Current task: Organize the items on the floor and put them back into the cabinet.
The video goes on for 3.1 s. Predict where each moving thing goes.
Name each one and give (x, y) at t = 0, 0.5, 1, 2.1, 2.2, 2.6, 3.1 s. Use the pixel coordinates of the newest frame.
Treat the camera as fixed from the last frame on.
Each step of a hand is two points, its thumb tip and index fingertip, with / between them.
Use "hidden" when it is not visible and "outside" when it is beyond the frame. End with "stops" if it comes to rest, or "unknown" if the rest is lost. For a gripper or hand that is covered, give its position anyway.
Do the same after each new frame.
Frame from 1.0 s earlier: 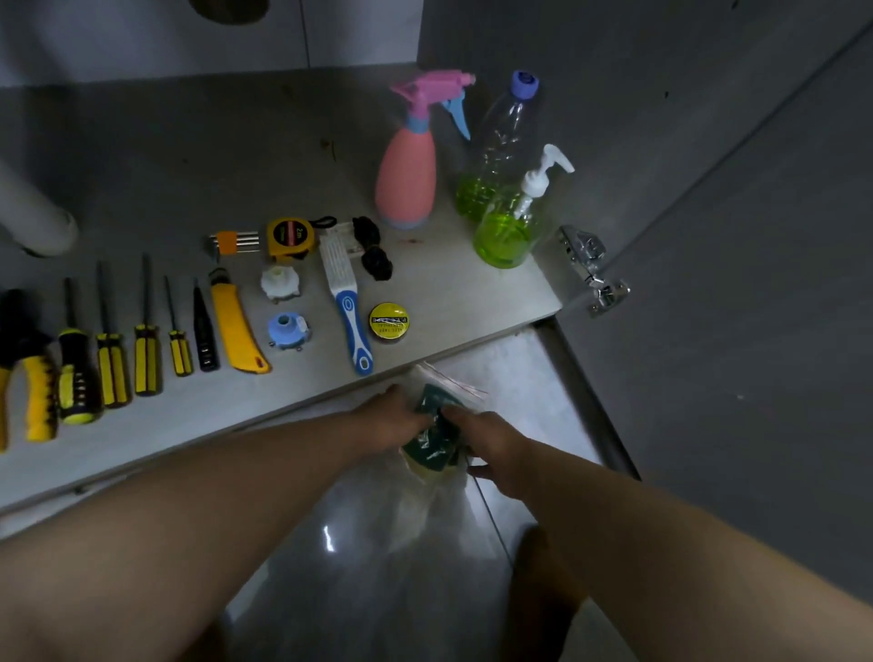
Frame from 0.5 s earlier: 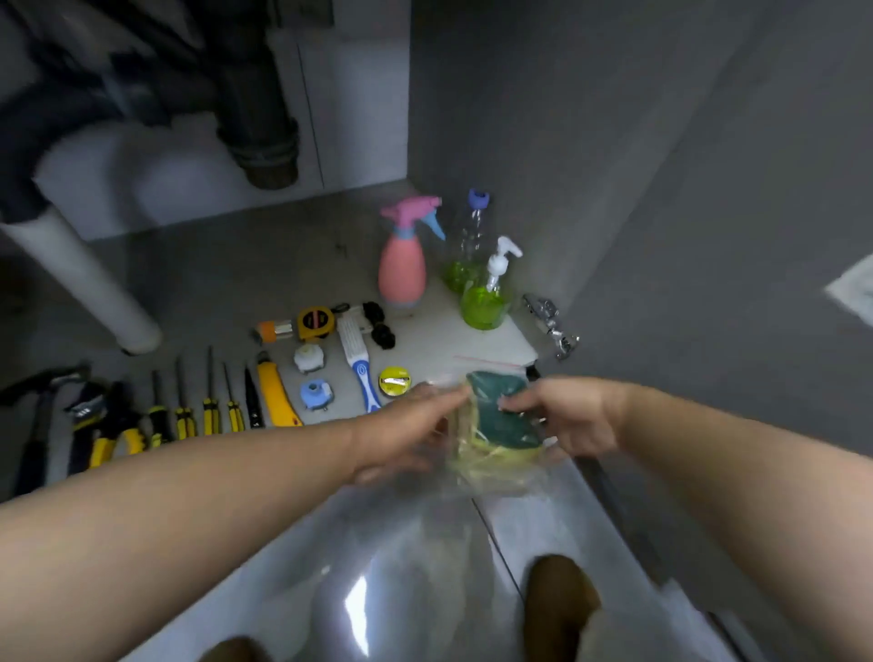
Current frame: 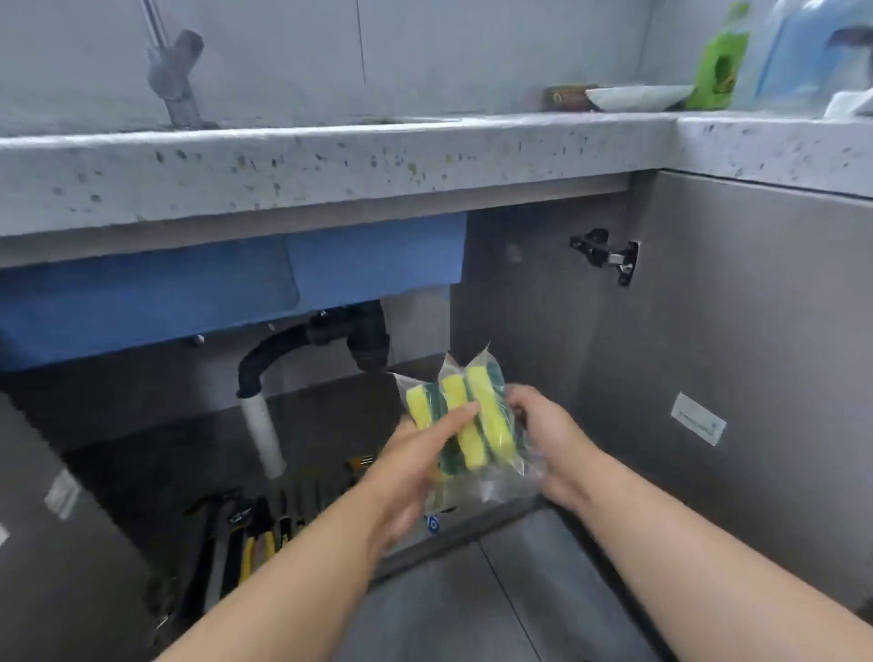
bunch of bagged yellow-green sponges: (462, 424) (446, 423) (455, 428) (473, 440) (479, 445) (482, 454) (478, 446)
left hand: (477, 406)/(472, 405) (428, 381)/(433, 378) (444, 385)/(442, 373) (481, 408)/(486, 408) (483, 418)/(495, 430) (491, 449)/(490, 459) (476, 444)/(453, 445)
right hand: (497, 404)/(483, 400) (454, 400)/(463, 371) (458, 403)/(467, 371) (475, 432)/(466, 415) (478, 437)/(475, 430) (497, 454)/(499, 453) (499, 454)/(506, 444)

